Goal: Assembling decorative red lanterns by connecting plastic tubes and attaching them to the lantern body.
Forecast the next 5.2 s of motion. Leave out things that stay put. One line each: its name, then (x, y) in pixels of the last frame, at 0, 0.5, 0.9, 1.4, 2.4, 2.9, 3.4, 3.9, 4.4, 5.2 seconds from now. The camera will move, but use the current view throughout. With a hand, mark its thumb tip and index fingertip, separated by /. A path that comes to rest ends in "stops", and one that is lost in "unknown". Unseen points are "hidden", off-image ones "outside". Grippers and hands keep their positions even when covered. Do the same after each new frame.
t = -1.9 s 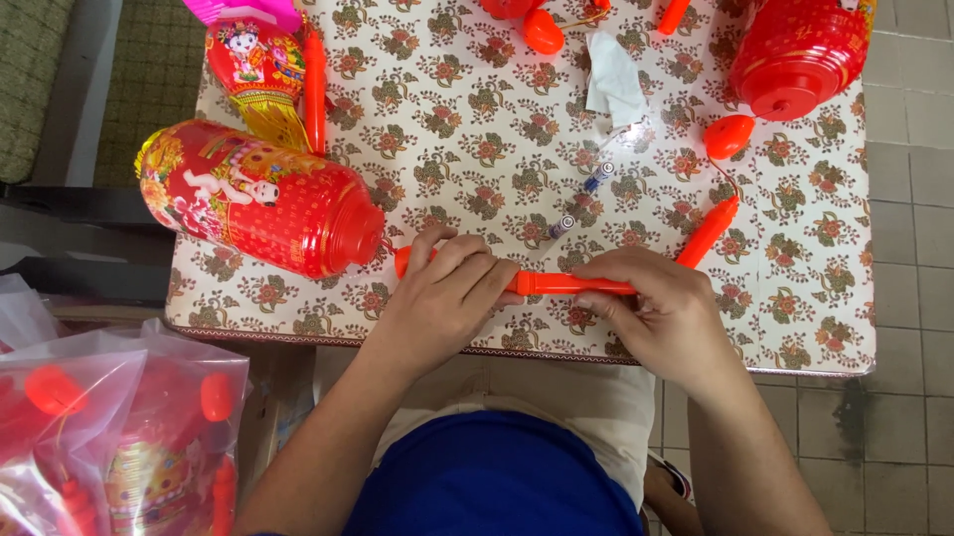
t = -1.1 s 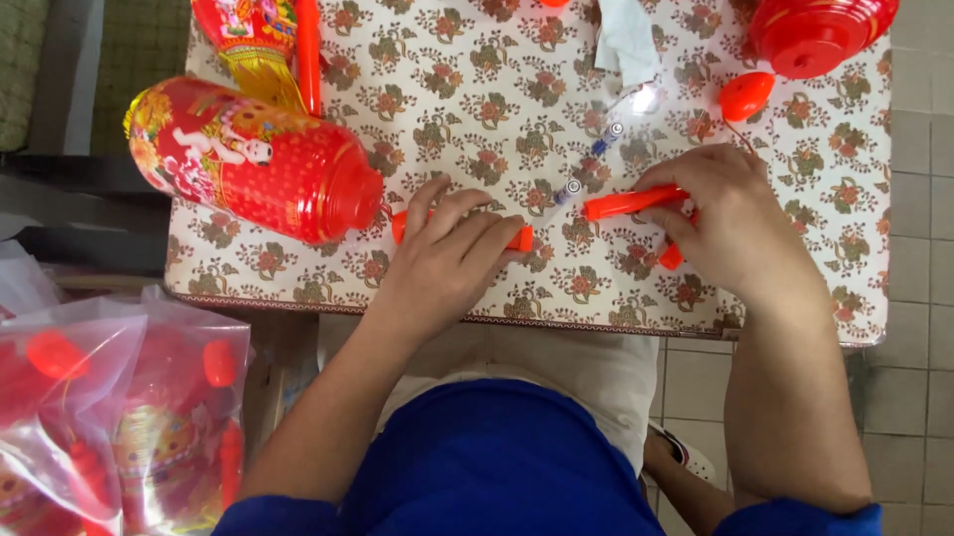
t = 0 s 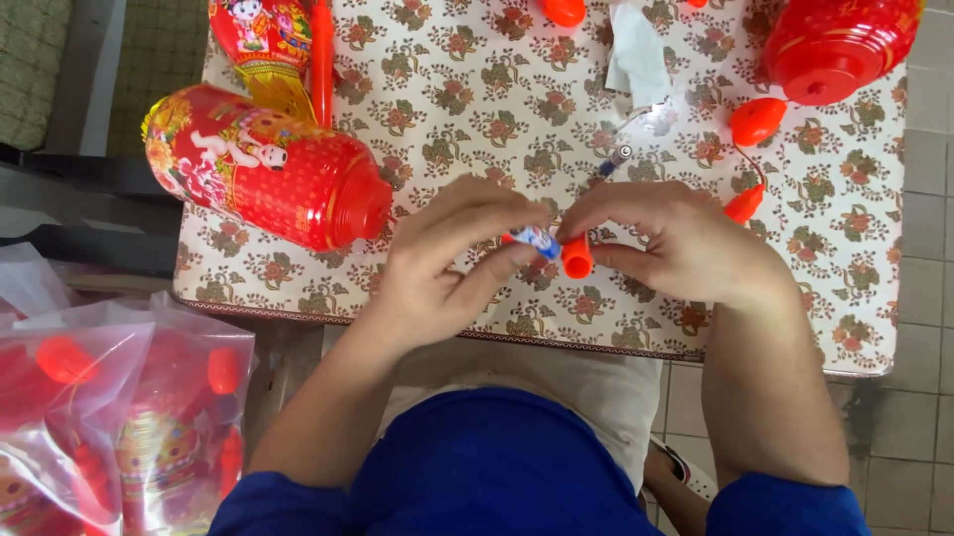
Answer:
orange-red plastic handle tube: (577, 256) (570, 251) (542, 240) (540, 219) (540, 214) (543, 218) (546, 222) (539, 207) (637, 175) (604, 199)
small orange-red handle cap: (526, 250) (526, 250) (526, 250) (526, 250) (526, 250) (526, 250) (526, 250) (526, 250) (527, 253) (536, 197)
blue and white battery: (614, 159) (614, 159) (614, 159) (614, 159) (582, 220) (580, 228) (580, 228) (541, 203) (610, 149) hidden
left hand: (529, 251)/(536, 212) (549, 260)/(558, 237) (562, 266)/(561, 209) (534, 220)/(553, 192) (542, 216)/(548, 195) (534, 204)/(549, 197) (539, 205)/(555, 195) (556, 222)/(553, 184) (519, 278)/(540, 234) (537, 205)/(539, 178)
right hand: (583, 260)/(558, 241) (572, 270)/(548, 238) (553, 268)/(536, 234) (600, 190)/(612, 127) (562, 230)/(572, 208) (569, 228)/(560, 215) (567, 229)/(558, 215) (553, 243)/(558, 148) (626, 196)/(608, 181) (586, 220)/(571, 195)

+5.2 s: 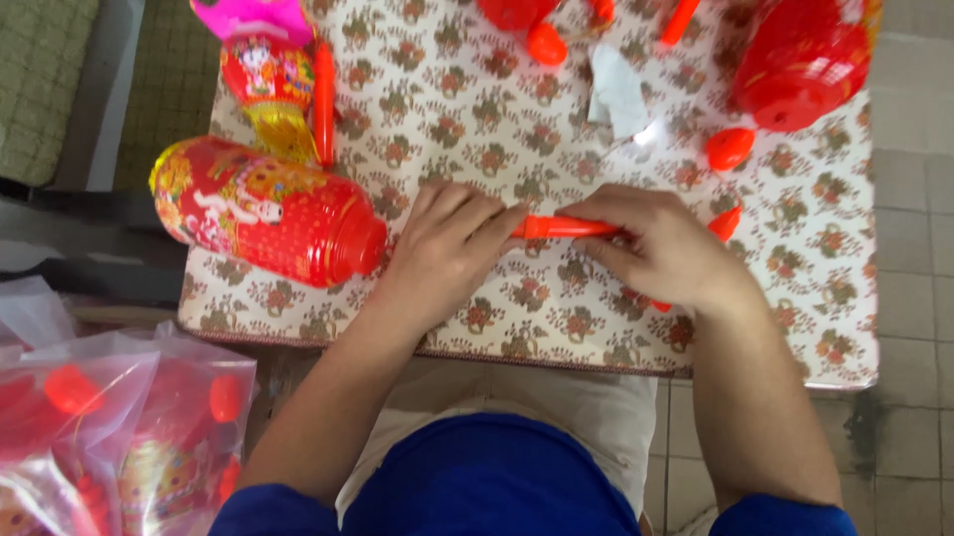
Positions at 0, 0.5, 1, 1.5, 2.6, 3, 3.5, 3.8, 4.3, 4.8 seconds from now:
orange-red plastic handle tube: (587, 228) (582, 232) (562, 235) (583, 249) (585, 248) (584, 247) (584, 247) (584, 247) (579, 254) (578, 244)
small orange-red handle cap: (523, 228) (522, 233) (510, 234) (517, 239) (517, 251) (520, 251) (522, 252) (521, 252) (523, 256) (519, 244)
orange-red egg-shaped bead on wire: hidden hidden hidden (414, 227) (408, 244) stops
left hand: (525, 235)/(525, 210) (528, 247)/(527, 221) (520, 244)/(510, 229) (529, 255)/(527, 228) (527, 259)/(528, 240) (532, 259)/(530, 241) (532, 260)/(528, 239) (534, 259)/(529, 238) (535, 266)/(527, 245) (530, 256)/(525, 227)
right hand: (571, 247)/(557, 225) (566, 243)/(546, 223) (556, 241)/(543, 221) (549, 265)/(540, 228) (562, 251)/(563, 245) (557, 251)/(554, 237) (559, 251)/(559, 239) (558, 255)/(560, 238) (559, 249)/(546, 255) (552, 252)/(549, 231)

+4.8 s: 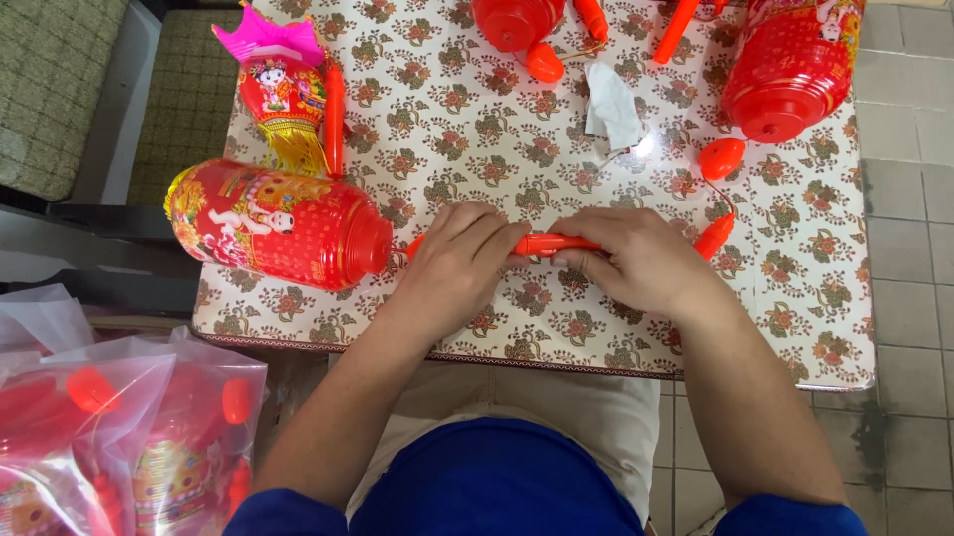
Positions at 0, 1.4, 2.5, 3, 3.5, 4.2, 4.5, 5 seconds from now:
large red printed lantern: (276, 223) (273, 229) (383, 251) (327, 242) stops
orange-red plastic handle tube: (578, 246) (621, 248) (678, 227) (625, 239) (608, 239) (597, 255) (600, 250) (606, 242)
small orange-red handle cap: (522, 246) (557, 252) (619, 223) (588, 229) (551, 235) (542, 252) stops
orange-red egg-shaped bead on wire: (417, 247) (453, 252) (527, 249) hidden hidden hidden hidden hidden
left hand: (532, 257)/(527, 230) (449, 273)/(421, 239) (368, 277)/(299, 208) (558, 263)/(582, 229) (551, 267)/(590, 225) (552, 261)/(540, 238) (547, 257)/(532, 239) (549, 258)/(531, 236)
right hand: (553, 254)/(550, 234) (585, 266)/(588, 262) (656, 237)/(647, 224) (590, 246)/(589, 260) (582, 245)/(564, 257) (576, 249)/(564, 266) (566, 259)/(552, 245) (575, 261)/(572, 233)

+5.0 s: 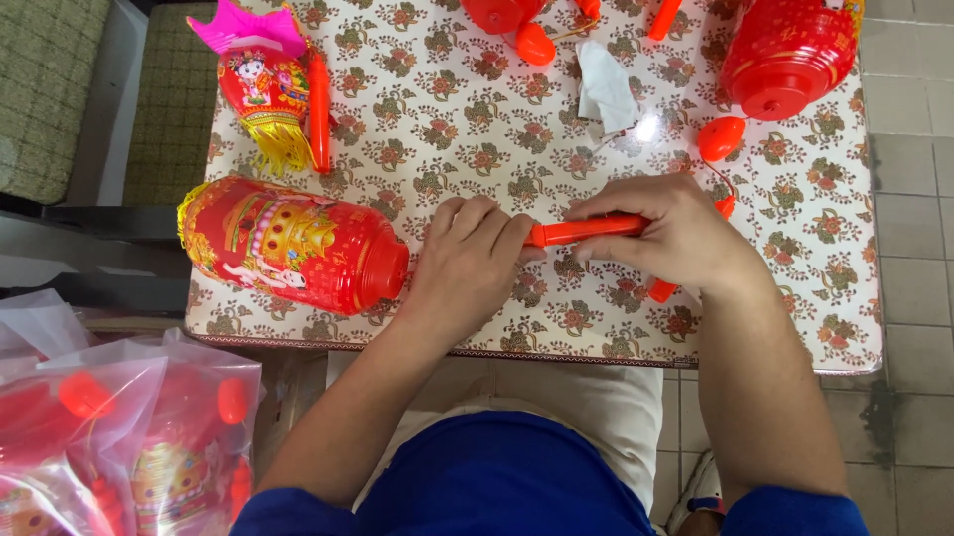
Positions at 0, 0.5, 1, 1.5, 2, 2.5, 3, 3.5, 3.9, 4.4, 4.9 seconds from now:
orange-red plastic handle tube: (601, 228) (595, 229) (595, 219) (593, 216) (594, 215) (653, 192) (627, 228) (639, 208) (656, 198) (625, 201) (626, 216)
blue and white battery: hidden hidden hidden hidden hidden hidden hidden hidden (598, 262) (560, 246) (571, 204)
blue and white battery: hidden hidden hidden hidden hidden (595, 196) (563, 284) (575, 282) (547, 280) (509, 278) hidden
left hand: (543, 245)/(524, 224) (544, 248)/(523, 227) (546, 251)/(521, 227) (541, 246)/(518, 232) (541, 244)/(517, 226) (513, 222)/(542, 192) (537, 240)/(587, 240) (576, 261)/(595, 245) (585, 267)/(592, 249) (546, 273)/(540, 250) (557, 214)/(565, 192)
right hand: (570, 248)/(565, 220) (581, 222)/(576, 228) (570, 242)/(570, 217) (574, 235)/(573, 210) (573, 226)/(568, 207) (646, 206)/(629, 179) (620, 253)/(608, 182) (648, 212)/(640, 131) (662, 202)/(683, 103) (607, 185)/(618, 143) (572, 208)/(561, 184)

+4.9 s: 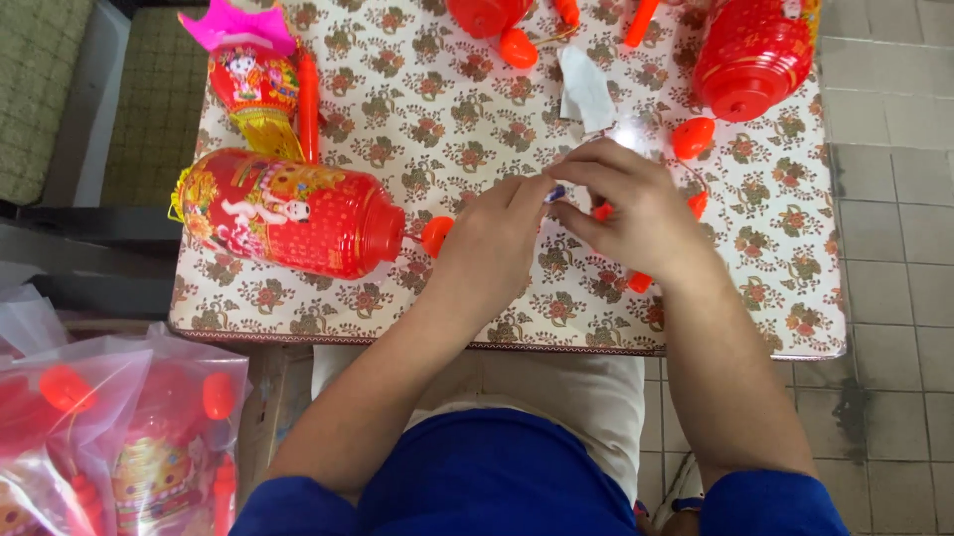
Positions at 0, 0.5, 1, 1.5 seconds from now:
blue and white battery: (555, 194) (593, 130) (597, 133) (600, 135)
left hand: (542, 203)/(549, 182) (539, 163)/(550, 149) (556, 146)/(586, 116) (538, 154)/(580, 93)
right hand: (556, 198)/(545, 174) (583, 143)/(596, 136) (597, 154)/(599, 137) (600, 157)/(599, 132)

